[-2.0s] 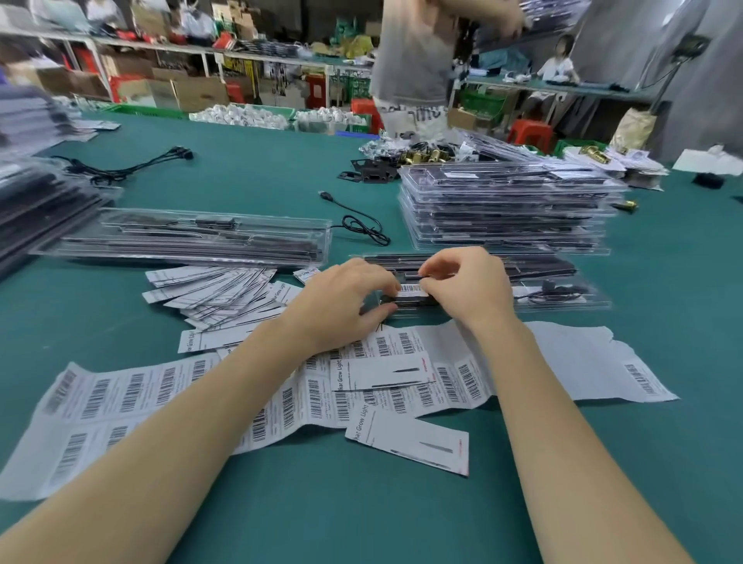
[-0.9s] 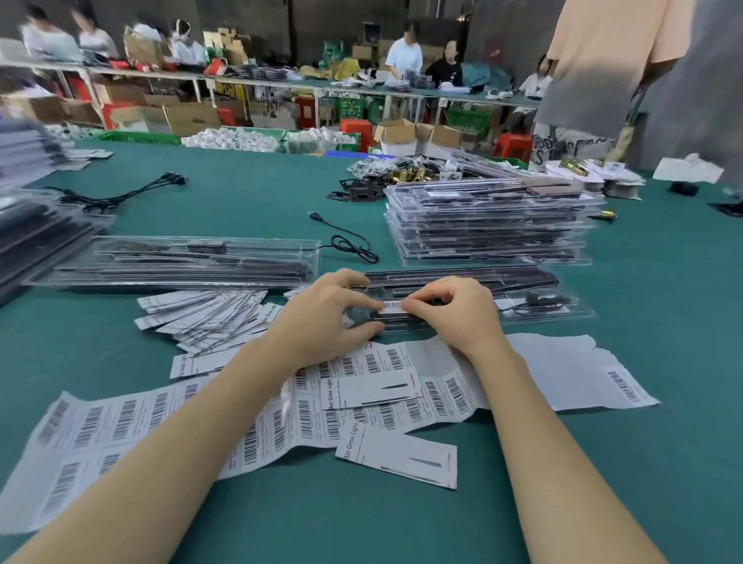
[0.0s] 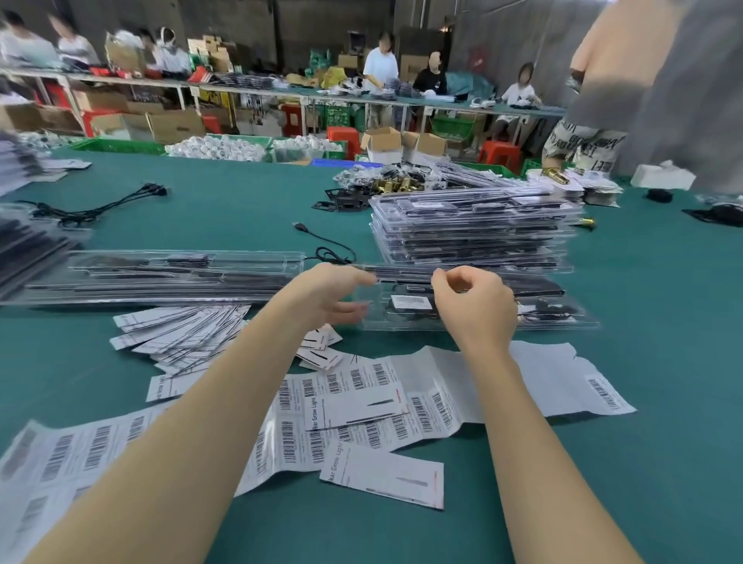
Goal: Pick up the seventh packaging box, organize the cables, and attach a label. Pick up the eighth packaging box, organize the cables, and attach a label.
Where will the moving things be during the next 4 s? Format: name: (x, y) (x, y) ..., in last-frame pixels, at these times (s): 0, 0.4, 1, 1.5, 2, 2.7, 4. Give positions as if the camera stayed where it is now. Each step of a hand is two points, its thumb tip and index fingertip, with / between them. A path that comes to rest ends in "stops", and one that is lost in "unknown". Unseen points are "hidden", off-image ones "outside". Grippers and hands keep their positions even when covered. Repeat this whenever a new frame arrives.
clear plastic clamshell package: (467, 298) (507, 297) (489, 318) stops
clear plastic clamshell package: (165, 278) (165, 278) (165, 278) (165, 278) (164, 278) (265, 297) (333, 227)
black USB cable: (330, 252) (330, 252) (330, 252) (330, 252) (330, 252) hidden (427, 324)
left hand: (375, 281)/(367, 279) (417, 289)/(393, 280) (458, 388)/(454, 376) (416, 347)/(398, 362) (287, 298)/(306, 277) (398, 302)/(398, 292) (312, 273)/(315, 263)
right hand: (441, 268)/(439, 288) (429, 291)/(429, 293) (425, 292)/(423, 297) (397, 290)/(393, 294) (368, 301)/(365, 303) (425, 224)/(391, 264) (474, 257)/(433, 280)

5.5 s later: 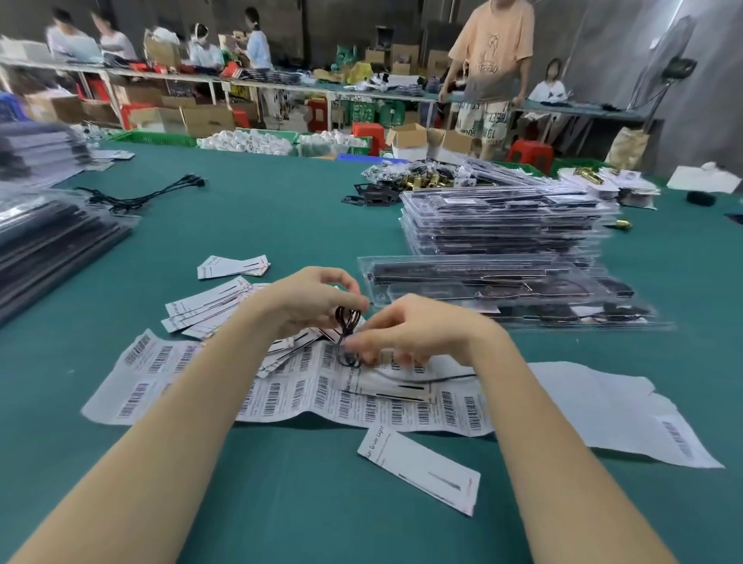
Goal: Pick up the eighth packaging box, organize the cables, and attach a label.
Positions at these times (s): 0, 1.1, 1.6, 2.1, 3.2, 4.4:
black USB cable: (348, 331) (368, 292) (379, 302) (365, 275) (383, 294) (383, 295)
left hand: (369, 311)/(358, 301) (362, 291)/(374, 282) (365, 284)/(384, 294) (360, 280)/(358, 266) (384, 298)/(383, 281) (386, 308)/(390, 280)
right hand: (343, 340)/(363, 358) (394, 297)/(387, 296) (380, 280)/(378, 282) (397, 310)/(371, 295) (400, 278)/(378, 279) (391, 264)/(397, 267)

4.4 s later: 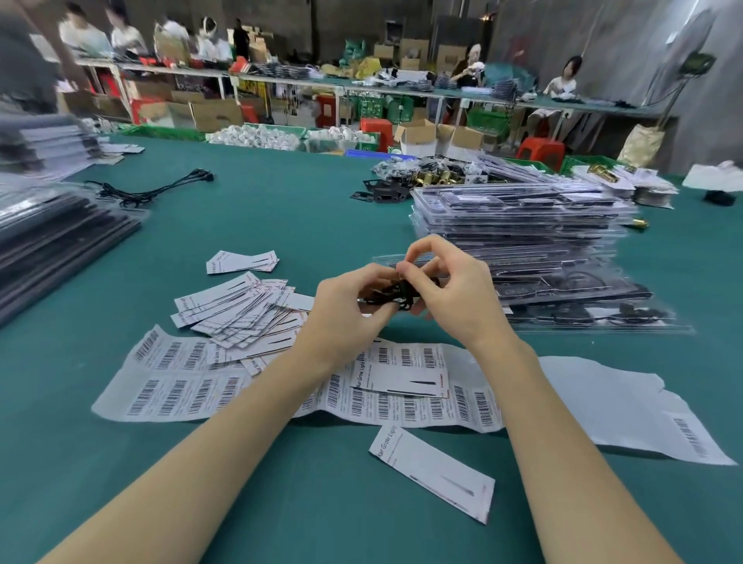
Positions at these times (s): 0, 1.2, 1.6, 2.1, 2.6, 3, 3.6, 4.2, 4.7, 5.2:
black USB cable: (392, 293) (391, 292) (402, 301) (403, 304) (406, 308) (410, 308) (418, 324) (414, 317) (418, 314) (429, 308)
left hand: (396, 306)/(400, 278) (390, 301)/(380, 280) (372, 300)/(385, 287) (391, 308)/(398, 298) (387, 296)/(391, 293) (397, 308)/(411, 302) (389, 303)/(393, 304) (387, 307)/(396, 300) (394, 313)/(401, 300) (402, 285)/(414, 285)
right hand: (403, 262)/(408, 265) (405, 317)/(397, 283) (415, 314)/(405, 293) (421, 314)/(413, 291) (426, 315)/(415, 293) (433, 313)/(419, 291) (438, 329)/(428, 310) (436, 325)/(425, 308) (439, 323)/(430, 308) (452, 317)/(442, 305)

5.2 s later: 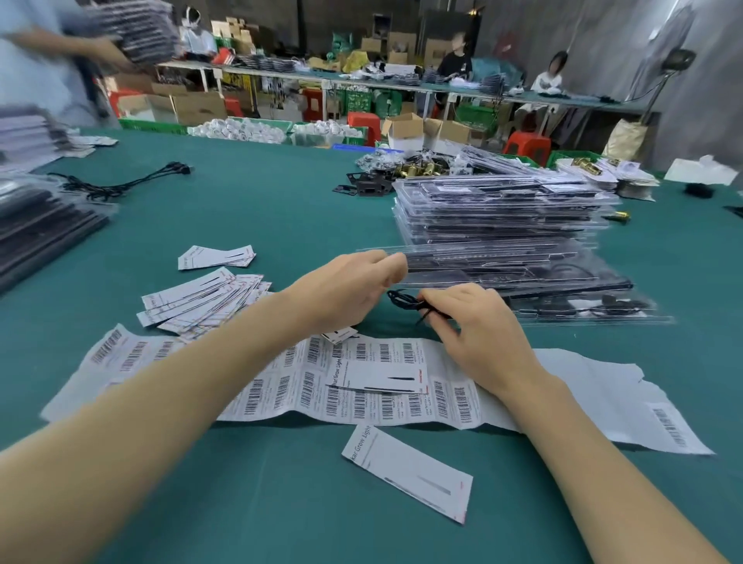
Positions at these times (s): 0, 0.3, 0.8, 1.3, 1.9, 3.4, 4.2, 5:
clear plastic clamshell package: (488, 270) (488, 268) (494, 275) (511, 284) (505, 283) stops
white printed product card: hidden hidden hidden hidden hidden hidden (320, 302) (415, 296)
left hand: (380, 279)/(393, 278) (370, 292)/(384, 287) (369, 290)/(379, 294) (372, 294)/(382, 294) (401, 308)/(377, 297) (396, 300)/(411, 293) (328, 318)/(333, 298) (406, 298)/(415, 294)
right hand: (432, 311)/(422, 299) (424, 311)/(413, 296) (429, 300)/(412, 288) (426, 304)/(419, 304) (432, 291)/(414, 280) (444, 304)/(433, 303) (429, 315)/(411, 295) (436, 318)/(419, 299)

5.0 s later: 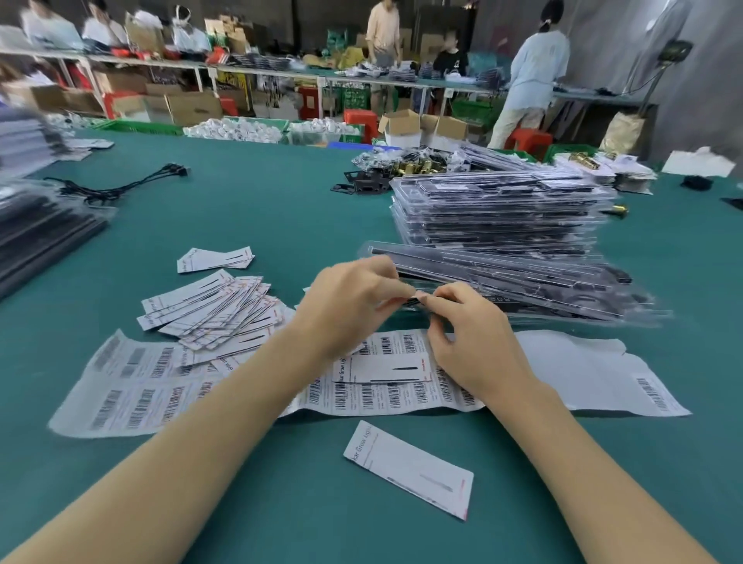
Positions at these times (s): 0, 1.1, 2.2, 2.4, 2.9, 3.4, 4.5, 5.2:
clear plastic clamshell package: (505, 285) (506, 284) (504, 285) (503, 285) (503, 284) (504, 286) (492, 275) (479, 282)
white printed product card: (416, 295) (436, 289) (404, 288) (403, 285) (405, 286) (406, 287) (397, 292) (396, 297)
left hand: (406, 298)/(415, 294) (420, 283)/(426, 288) (405, 306)/(431, 301) (403, 313)/(429, 303) (404, 312)/(440, 295) (407, 305)/(423, 307) (363, 289)/(363, 283) (361, 298)/(362, 293)
right hand: (437, 317)/(419, 298) (466, 316)/(452, 305) (423, 311)/(414, 280) (426, 314)/(415, 279) (432, 310)/(414, 277) (429, 303)/(417, 279) (417, 303)/(411, 289) (396, 301)/(394, 293)

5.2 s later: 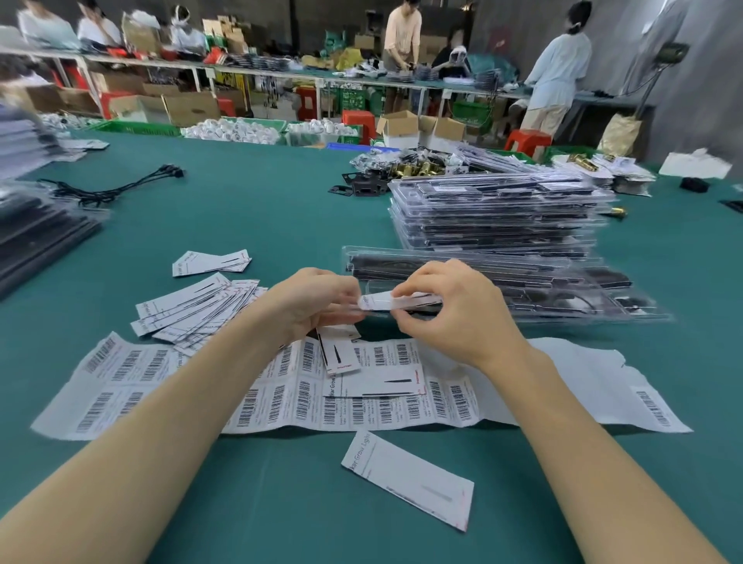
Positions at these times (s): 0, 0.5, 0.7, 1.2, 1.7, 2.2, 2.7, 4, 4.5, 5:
clear plastic clamshell package: (478, 286) (467, 278) (462, 276) (459, 268) (454, 266) (458, 288) (455, 287) (434, 285) stops
white printed product card: (395, 301) (383, 300) (386, 300) (385, 293) (373, 292) (370, 291) (368, 294) (372, 289) (374, 280) (383, 280)
left hand: (359, 301)/(360, 297) (360, 305)/(361, 301) (355, 306)/(356, 299) (345, 298)/(344, 287) (320, 291)/(316, 279) (323, 284)/(325, 286) (322, 294)/(323, 290) (365, 308)/(381, 293) (363, 298)/(371, 296) (355, 296)/(363, 292)
right hand: (395, 306)/(392, 297) (410, 308)/(403, 306) (400, 323)/(398, 313) (403, 318)/(411, 301) (424, 315)/(426, 308) (408, 318)/(412, 297) (410, 316)/(411, 291) (436, 317)/(433, 295) (430, 308)/(424, 288) (431, 302)/(429, 287)

